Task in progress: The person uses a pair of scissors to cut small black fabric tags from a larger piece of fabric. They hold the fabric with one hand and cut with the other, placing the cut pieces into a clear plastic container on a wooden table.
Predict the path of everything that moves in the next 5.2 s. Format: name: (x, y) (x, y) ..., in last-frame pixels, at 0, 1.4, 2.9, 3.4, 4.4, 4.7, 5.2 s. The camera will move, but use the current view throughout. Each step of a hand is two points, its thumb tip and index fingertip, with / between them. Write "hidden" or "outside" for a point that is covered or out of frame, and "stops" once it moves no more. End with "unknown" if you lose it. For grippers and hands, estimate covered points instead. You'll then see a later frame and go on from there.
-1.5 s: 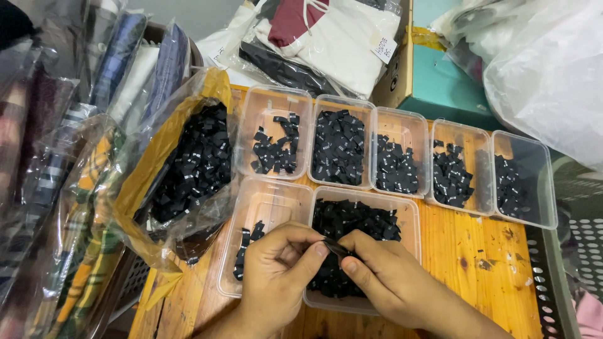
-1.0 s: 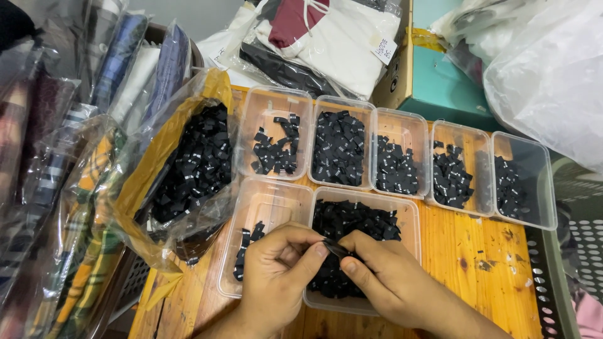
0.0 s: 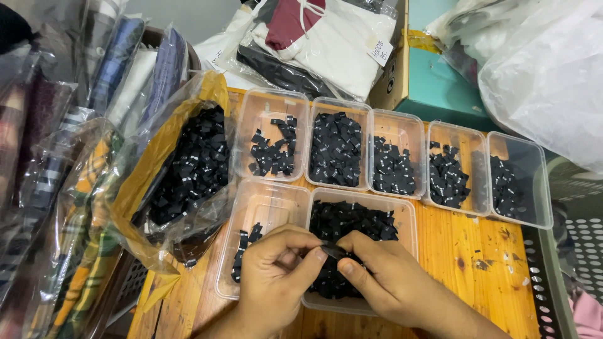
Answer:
small black thread snips: (336, 252) hidden (507, 184) (534, 199) (453, 226) (477, 216) (442, 242)
small black fabric tag: (324, 247) (362, 211) hidden hidden hidden hidden hidden
large clear plastic container full of black tags: (362, 250) (362, 250) (362, 250) (362, 250) (393, 253) (409, 251) (402, 251)
small clear plastic container with a few tags: (263, 241) (263, 241) (263, 241) (263, 241) (300, 234) (320, 230) (311, 237)
left hand: (323, 248)/(323, 250) (324, 238)/(324, 230) (379, 230)/(381, 222) (333, 243)/(335, 233) (353, 255)/(349, 234) (378, 247)/(372, 225) (386, 244)/(386, 225)
right hand: (344, 264)/(337, 263) (370, 229)/(362, 238) (478, 185)/(477, 191) (505, 186)/(504, 192) (442, 234)/(442, 192) (460, 212)/(464, 195) (437, 232)/(426, 213)

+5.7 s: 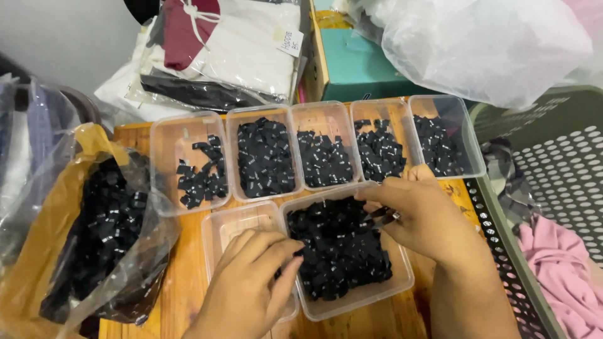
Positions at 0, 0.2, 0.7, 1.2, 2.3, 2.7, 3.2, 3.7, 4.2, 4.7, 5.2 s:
small black thread snips: (381, 216) (374, 233) (359, 226) (384, 216) (361, 266) (359, 269) (360, 266) (319, 259) (300, 263) stops
small black fabric tag: hidden hidden hidden hidden (304, 282) (302, 279) (306, 273) (291, 259) (285, 254) stops
left hand: (300, 260)/(302, 243) (295, 260)/(297, 246) (259, 241)/(261, 241) (275, 268)/(279, 259) (314, 299)/(305, 276) (308, 288)/(300, 276) (302, 281)/(295, 277) (288, 267)/(289, 256) stops
right hand: (397, 219)/(356, 196) (381, 238)/(367, 230) (360, 236)/(341, 209) (351, 218)/(349, 226) (320, 269)/(321, 276) (314, 278)/(315, 272) (318, 270)/(319, 271) (328, 261)/(301, 258) (308, 276)/(302, 279) (304, 277)/(300, 276) (305, 273)/(299, 273)

